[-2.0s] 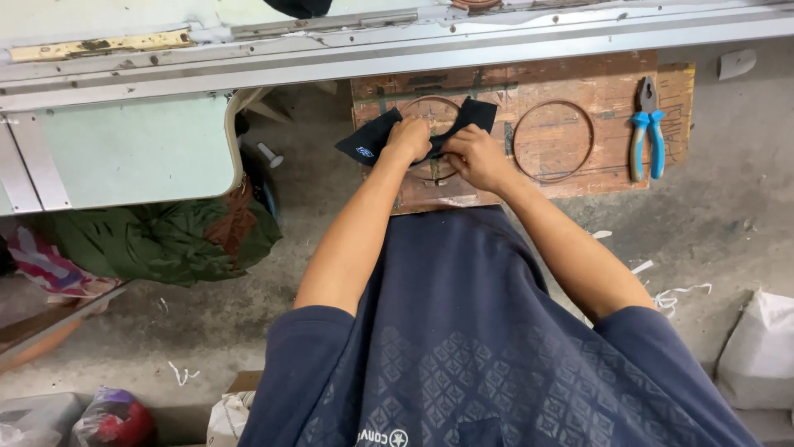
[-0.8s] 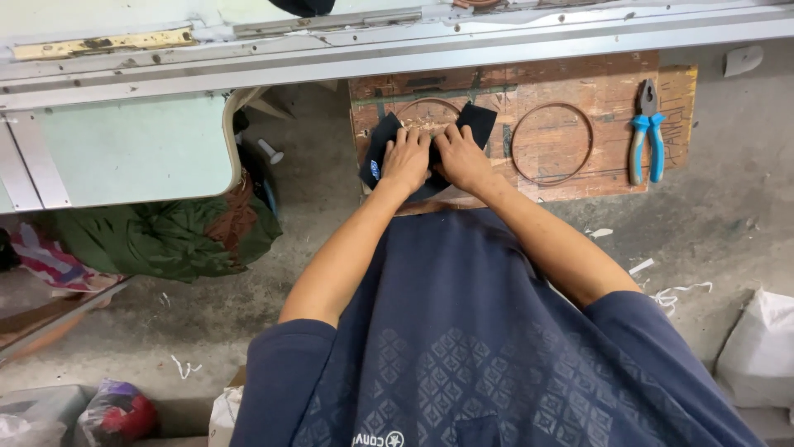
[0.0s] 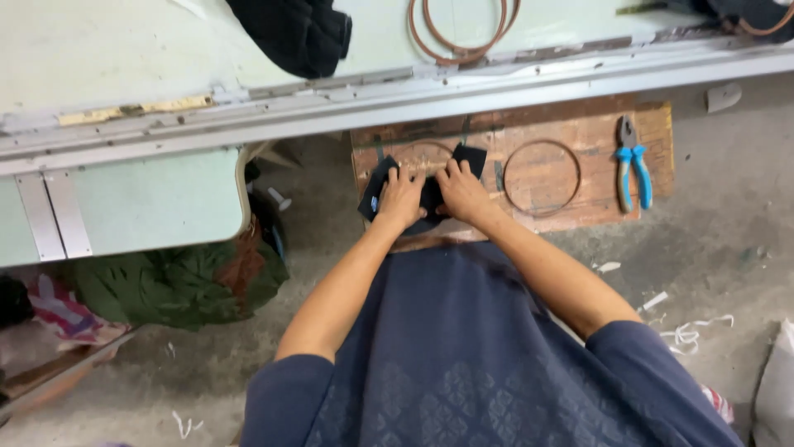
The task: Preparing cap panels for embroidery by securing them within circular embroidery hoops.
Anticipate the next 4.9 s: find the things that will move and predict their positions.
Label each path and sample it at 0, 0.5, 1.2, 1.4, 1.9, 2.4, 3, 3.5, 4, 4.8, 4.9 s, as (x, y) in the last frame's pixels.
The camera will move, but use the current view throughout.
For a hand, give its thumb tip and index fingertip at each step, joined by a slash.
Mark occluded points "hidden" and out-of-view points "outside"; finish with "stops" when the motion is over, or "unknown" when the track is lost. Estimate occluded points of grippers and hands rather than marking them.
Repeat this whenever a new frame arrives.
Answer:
brown inner embroidery hoop: (541, 178) (541, 178) (543, 187) (492, 170) (423, 171) (422, 167) (420, 167) (417, 162) (421, 161) (424, 173) (425, 175)
left hand: (425, 213)/(422, 174) (424, 207)/(410, 171) (398, 163)/(397, 157) (393, 156)/(395, 151) (410, 154)/(416, 135) (413, 174)/(415, 135) (414, 172)/(416, 135) (416, 170)/(415, 134) (420, 169)/(417, 135) (415, 177)/(415, 168) (419, 177)/(415, 168)
right hand: (439, 212)/(442, 180) (437, 200)/(446, 172) (592, 193)/(601, 190) (534, 179)/(541, 170) (452, 164)/(461, 146) (444, 171)/(438, 136) (441, 173)/(436, 136) (437, 172)/(435, 133) (439, 171)/(436, 133) (436, 180)/(437, 176) (436, 181)/(438, 177)

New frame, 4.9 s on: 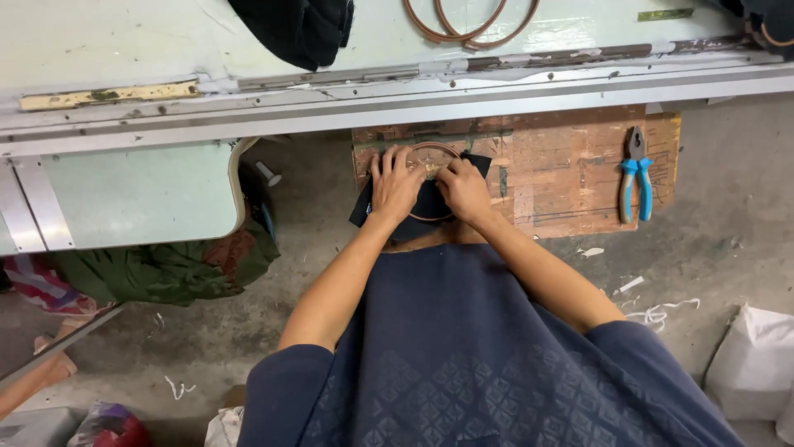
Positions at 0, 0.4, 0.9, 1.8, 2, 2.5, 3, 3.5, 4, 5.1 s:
left hand: (423, 179)/(419, 170) (426, 181)/(417, 177) (400, 170)/(391, 160) (401, 180)/(389, 161) (396, 188)/(386, 161) (393, 183)/(381, 157) (420, 180)/(416, 176) (401, 171)/(391, 158) (396, 173)/(392, 156) (468, 199)/(451, 136)
right hand: (439, 183)/(442, 179) (436, 183)/(443, 180) (436, 159)/(443, 148) (432, 155)/(444, 133) (462, 167)/(477, 150) (459, 159)/(477, 139) (430, 180)/(438, 179) (463, 159)/(476, 144) (458, 160)/(468, 155) (463, 158)/(464, 157)

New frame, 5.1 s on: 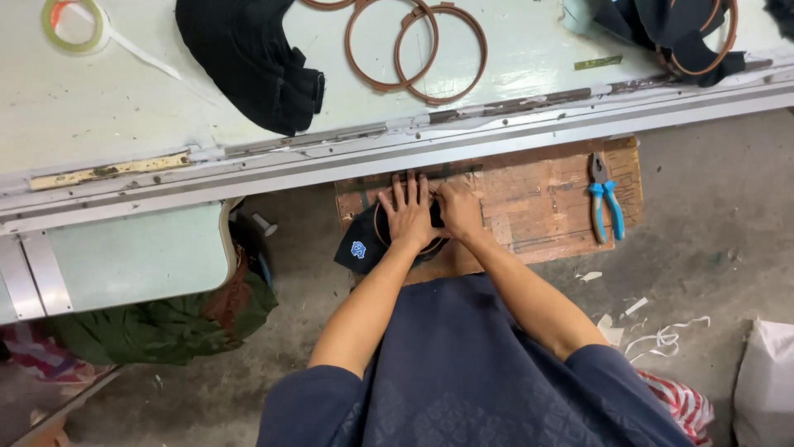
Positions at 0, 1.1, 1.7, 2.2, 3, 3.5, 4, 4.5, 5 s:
left hand: (445, 233)/(423, 178) (374, 198)/(370, 201) (396, 239)/(389, 222) (407, 253)/(408, 252) (408, 246)/(411, 242) (400, 221)/(399, 219) (400, 213)/(395, 213) (372, 204)/(369, 202) (375, 201)/(369, 209)
right hand: (439, 196)/(440, 195) (375, 223)/(389, 172) (439, 249)/(439, 238) (421, 250)/(424, 251) (424, 246)/(428, 243) (423, 219)/(424, 215) (408, 214)/(414, 211) (361, 228)/(382, 176) (372, 223)/(385, 175)

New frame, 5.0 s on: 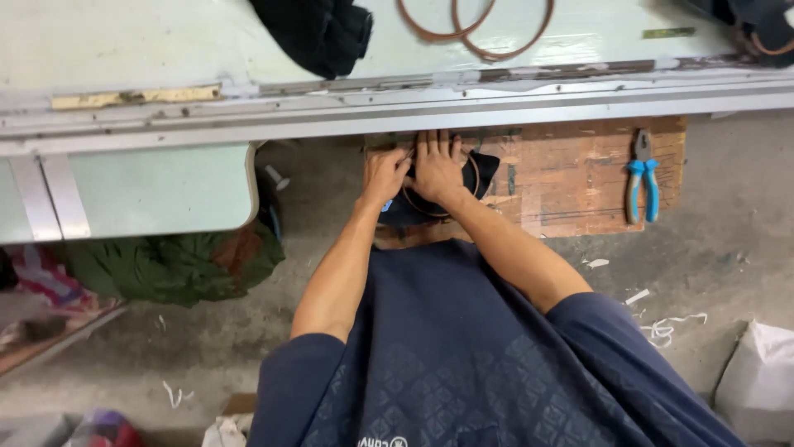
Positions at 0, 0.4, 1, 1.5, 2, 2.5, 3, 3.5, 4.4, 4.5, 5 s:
black cap panel with blue logo: (428, 201) (437, 196) (439, 197) (436, 193) (449, 190) (436, 195) (439, 191) (433, 191) outside stops
brown outer embroidery hoop: (440, 181) (438, 176) (439, 177) (438, 178) (446, 174) (438, 177) (440, 174) (436, 176) outside stops
brown inner embroidery hoop: (440, 181) (438, 176) (439, 177) (438, 178) (446, 174) (438, 177) (440, 174) (436, 176) outside stops
brown outer embroidery hoop: (445, 6) (445, 6) (445, 6) (445, 6) (445, 6) (445, 6) (445, 6) (445, 6) outside (447, 4) (448, 188)
brown inner embroidery hoop: (445, 6) (445, 6) (445, 6) (445, 6) (445, 6) (445, 6) (445, 6) (445, 6) outside (445, 6) (449, 187)
left hand: (409, 159)/(402, 167) (410, 169)/(401, 161) (436, 175)/(422, 143) (432, 173)/(419, 140) (439, 169)/(431, 139) (410, 154)/(404, 154) (409, 175)/(397, 153) (406, 174)/(399, 156) (411, 23)/(393, 40) (409, 31)/(397, 34) (464, 151)/(461, 152)
right hand: (404, 182)/(423, 132) (473, 162)/(483, 142) (471, 156)/(474, 152) (467, 159)/(467, 159) (475, 157)/(473, 150) (469, 156)/(476, 151) (472, 173)/(488, 155) (471, 179)/(484, 160) (765, 49)/(785, 43) (667, 66)/(675, 55) (482, 167)/(481, 161)

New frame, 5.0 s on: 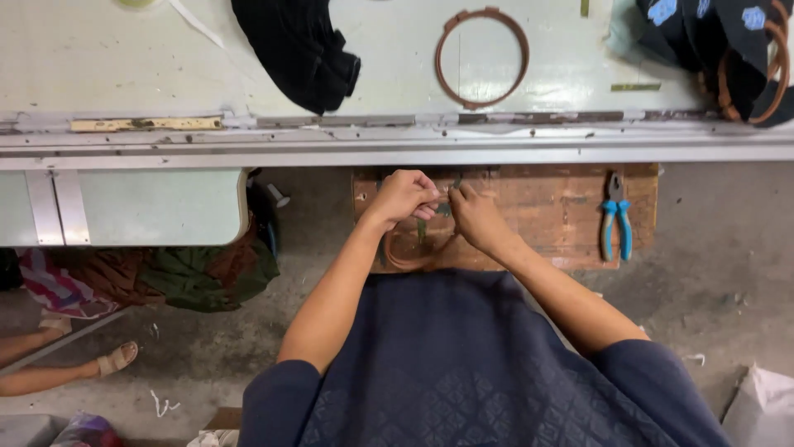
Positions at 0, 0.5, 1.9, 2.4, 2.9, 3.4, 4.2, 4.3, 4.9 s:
brown outer embroidery hoop: (421, 227) (382, 244) (413, 213) stops
brown inner embroidery hoop: (423, 226) (531, 212) (534, 206) stops
black cap panel with blue logo: (295, 43) (295, 43) (295, 43) (280, 7) (279, 19) (368, 184) (406, 214) (404, 221) (416, 244)
left hand: (437, 193)/(435, 194) (329, 219)/(363, 226) (381, 221)/(377, 214) (304, 64)/(294, 60) (280, 56)/(277, 61) (319, 168)/(324, 159) (366, 206)/(345, 203) (366, 212)/(334, 207) (417, 224)/(411, 220)
right hand: (457, 208)/(456, 202) (543, 238)/(566, 236) (449, 197)/(443, 180) (450, 197)/(455, 182) (399, 172)/(403, 157) (389, 168)/(385, 167) (459, 205)/(465, 208) (454, 212)/(457, 213) (430, 229)/(432, 223)

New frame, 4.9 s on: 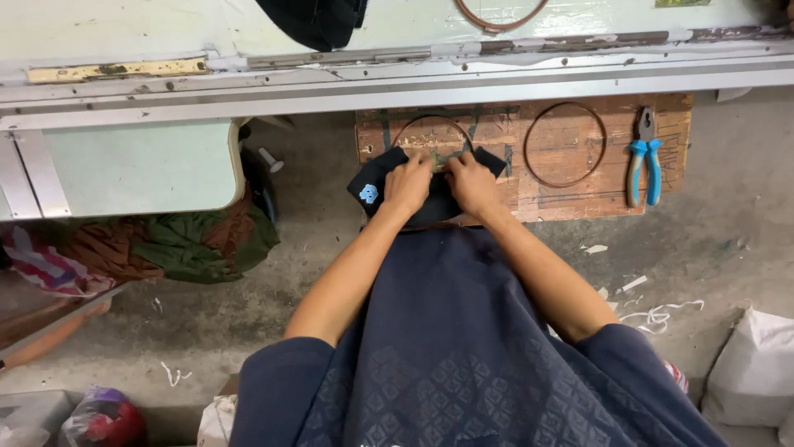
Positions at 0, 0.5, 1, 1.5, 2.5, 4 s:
left hand: (436, 172)/(428, 168) (434, 158)/(424, 160) (434, 157)/(423, 155) (437, 175)/(433, 167) (433, 188)/(432, 159) (426, 191)/(415, 158)
right hand: (449, 178)/(451, 171) (445, 160)/(451, 156) (443, 160)/(451, 156) (442, 209)/(439, 198) (449, 204)/(441, 199) (442, 199)/(448, 166)

